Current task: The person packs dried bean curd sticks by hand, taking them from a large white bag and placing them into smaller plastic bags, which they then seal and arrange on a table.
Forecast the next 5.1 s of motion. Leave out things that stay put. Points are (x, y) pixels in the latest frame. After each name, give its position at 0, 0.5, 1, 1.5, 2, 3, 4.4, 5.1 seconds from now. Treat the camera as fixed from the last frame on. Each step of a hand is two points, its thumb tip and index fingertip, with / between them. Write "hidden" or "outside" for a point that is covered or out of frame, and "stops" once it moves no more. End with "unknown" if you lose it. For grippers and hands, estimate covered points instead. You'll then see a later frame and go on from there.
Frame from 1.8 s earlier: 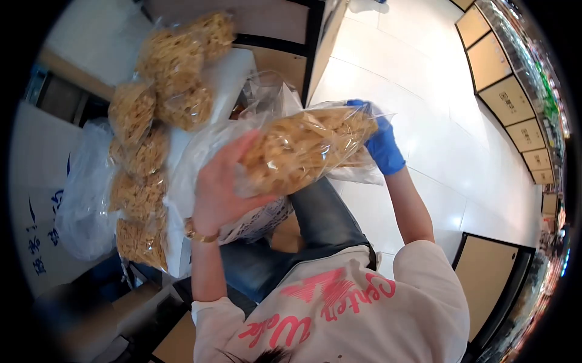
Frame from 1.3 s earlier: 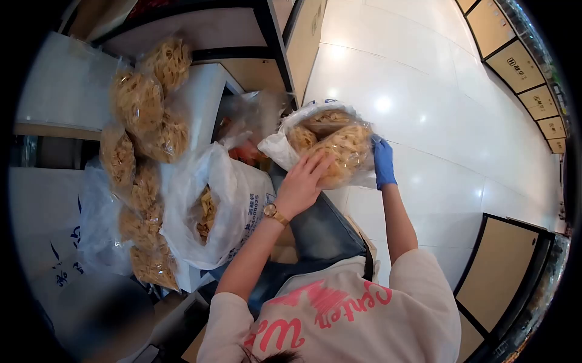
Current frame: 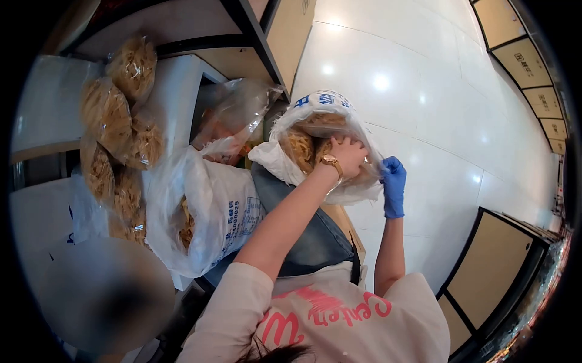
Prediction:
clear packet of bean curd sticks: (338, 161) (281, 81) stops
clear packet of bean curd sticks: (147, 278) (147, 278) (147, 278) (149, 261) (153, 299) (352, 171) (324, 75) (324, 75)
white woven sack of filled packets: (323, 148) (331, 147) (317, 150) (330, 158) (330, 158) (330, 158) (335, 135) (327, 171)
left hand: (356, 167)/(361, 148) (289, 126)/(282, 117) (235, 148)/(227, 138) (140, 275)/(146, 281) (158, 307)/(158, 304) (293, 140)/(281, 119) (233, 97)/(246, 93) (269, 156)/(268, 145)
right hand: (380, 166)/(381, 165) (359, 124)/(362, 111) (380, 138)/(378, 125) (388, 200)/(381, 192) (396, 193)/(389, 188) (338, 196)/(340, 175) (395, 146)/(387, 136) (357, 213)/(352, 211)

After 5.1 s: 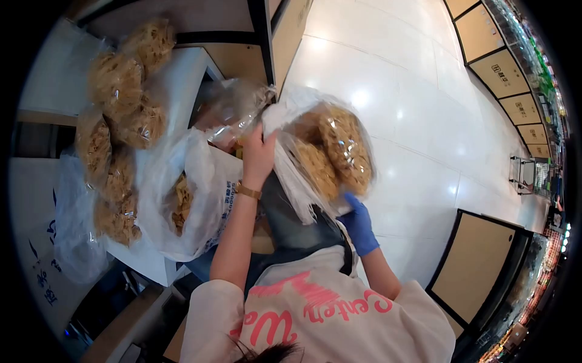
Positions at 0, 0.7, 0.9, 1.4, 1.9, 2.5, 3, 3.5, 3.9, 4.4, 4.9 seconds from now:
clear packet of bean curd sticks: (93, 145) (93, 145) (93, 145) (93, 145) (93, 145) (91, 140) (100, 138) (89, 170) (140, 142) (342, 64) (331, 51)
white woven sack of filled packets: (321, 154) (330, 138) (332, 110) (301, 72) (302, 78) stops
left hand: (276, 130)/(275, 122) (284, 92)/(285, 97) (294, 42)/(293, 52) (265, 57)/(252, 41) (98, 213)/(84, 215) (86, 165)/(84, 170) (97, 177)/(96, 167) (82, 189)/(76, 183) (97, 229)/(88, 213) (247, 55)/(245, 42) (262, 80)/(254, 70)
right hand: (348, 193)/(343, 193) (367, 121)/(363, 123) (383, 112)/(376, 108) (339, 74)/(336, 74) (324, 136)/(322, 127) (132, 78)/(145, 57) (129, 55)/(149, 38) (145, 132)/(150, 116) (212, 80)/(174, 91) (386, 86)/(384, 73) (413, 55)/(398, 42)

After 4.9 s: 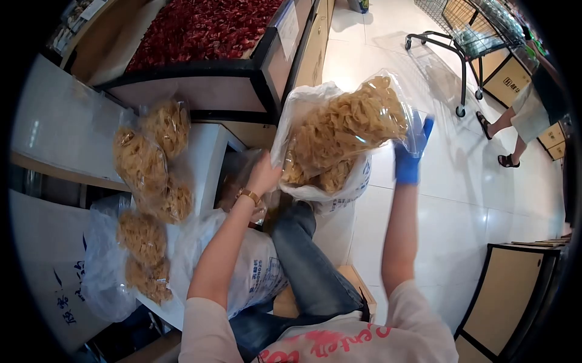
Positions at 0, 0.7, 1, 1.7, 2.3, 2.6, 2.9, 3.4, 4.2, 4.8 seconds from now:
clear packet of bean curd sticks: (346, 125) (324, 133) (315, 129) (321, 152) stops
white woven sack of filled packets: (320, 154) (333, 149) (327, 145) (323, 143) (324, 159) stops
small clear plastic bag: hidden hidden hidden hidden hidden hidden hidden hidden (240, 182) (229, 197)
left hand: (280, 163)/(272, 152) (294, 142)/(305, 151) (284, 146)/(292, 154) (327, 183)/(328, 174) (306, 211)/(310, 200) (251, 304)/(253, 283) (173, 327)/(166, 317) (185, 316)/(166, 310) (197, 305)/(182, 295) (193, 318)/(176, 314)
right hand: (428, 122)/(411, 107) (316, 160)/(309, 139) (306, 148)/(299, 129) (334, 193)/(328, 179) (338, 213)/(339, 194) (333, 240)/(335, 219) (240, 275)/(226, 263) (225, 242)/(230, 212) (259, 209)/(262, 198) (265, 247)/(253, 228)

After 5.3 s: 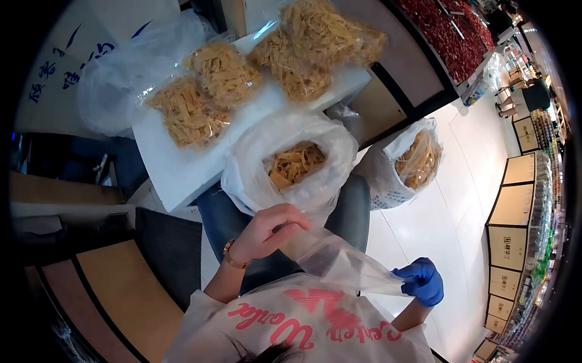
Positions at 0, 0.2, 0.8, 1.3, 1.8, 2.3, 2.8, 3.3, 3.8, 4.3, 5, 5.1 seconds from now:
large white bag of loose bean curd sticks: (293, 165) (293, 165) (293, 165) (293, 165) (293, 165) (298, 189) (292, 179) (258, 171) (263, 181) stops
small clear plastic bag: (341, 261) (328, 261) (138, 248) (235, 226) (237, 237) (239, 234) (228, 231) (228, 244) (215, 249) (226, 261) (197, 262) (194, 253)
left hand: (297, 228)/(304, 220) (296, 243)/(297, 241) (135, 273)/(142, 275) (288, 242)/(276, 249) (235, 213)/(227, 227) (240, 222)/(231, 231) (258, 223)/(250, 221) (246, 231)/(241, 229) (223, 240)/(212, 242) (226, 239)/(218, 237) (181, 249)/(187, 240) (167, 250)/(174, 238)
right hand: (406, 283)/(395, 272) (401, 279)/(390, 259) (258, 300)/(237, 298) (257, 243)/(246, 218) (308, 198)/(303, 176) (295, 243)/(288, 219) (327, 150)/(329, 146) (301, 131)/(297, 133) (224, 240)/(208, 210) (256, 196)/(250, 179) (273, 182)/(267, 173) (274, 193)/(268, 183)

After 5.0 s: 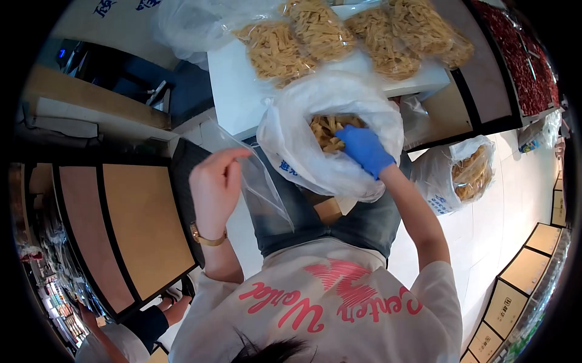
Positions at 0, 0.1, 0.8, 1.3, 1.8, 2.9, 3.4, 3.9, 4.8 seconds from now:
small clear plastic bag: (253, 181) (260, 165) (281, 145) (281, 144) (283, 144) (314, 134) (326, 115) (322, 117) (295, 132)
handful of dried bean curd sticks: (335, 142) (333, 147) (370, 119) (374, 122) (356, 131) (348, 115) (337, 107) (325, 99) (305, 145)
left hand: (239, 164)/(250, 156) (229, 154)/(243, 143) (321, 123)/(324, 118) (332, 126)/(335, 127) (327, 116)/(335, 99) (339, 103)/(345, 92) (357, 114)/(369, 100) (317, 85)/(323, 70) (312, 87)/(315, 74)
right hand: (343, 140)/(340, 130) (341, 150)/(338, 139) (364, 115)/(375, 99) (364, 117)/(376, 102) (354, 133)/(355, 113) (335, 123)/(334, 110) (328, 133)/(322, 117) (320, 106)/(317, 97) (325, 98)/(323, 77)

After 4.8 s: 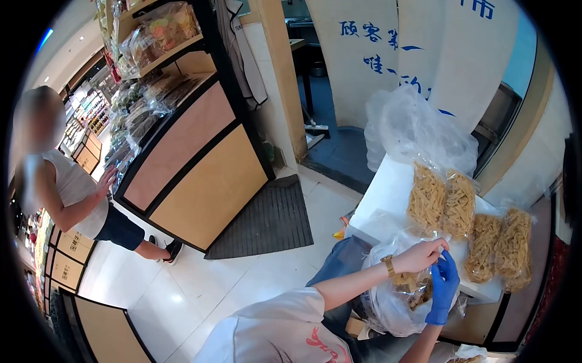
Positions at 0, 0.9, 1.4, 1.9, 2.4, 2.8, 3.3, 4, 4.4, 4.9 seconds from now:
small clear plastic bag: (405, 268) (386, 247) (372, 264) (384, 279) (352, 308) (358, 312) (357, 297) (389, 269) stops
handful of dried bean curd sticks: (402, 280) (376, 255) (359, 247) (365, 252) (346, 276) (358, 282) (360, 281) (383, 258) (372, 251) (372, 256)
handful of dried bean curd sticks: hidden hidden hidden hidden hidden hidden hidden (418, 276) (450, 282) (459, 286)
left hand: (439, 253)/(445, 247) (369, 232)/(377, 232) (397, 261)/(408, 254) (386, 342)/(399, 338) (355, 330)/(403, 314) (356, 325)/(387, 307) (358, 298)/(375, 285) (393, 273)/(404, 244) (403, 284)/(414, 259) (401, 288)/(414, 263)
right hand: (436, 263)/(444, 250) (416, 250)/(418, 244) (393, 276)/(390, 271) (390, 245)/(372, 238) (326, 307)/(321, 294) (353, 307)/(346, 298) (408, 292)/(419, 270) (412, 284)/(427, 267) (445, 282)/(466, 272) (457, 283)/(478, 276)

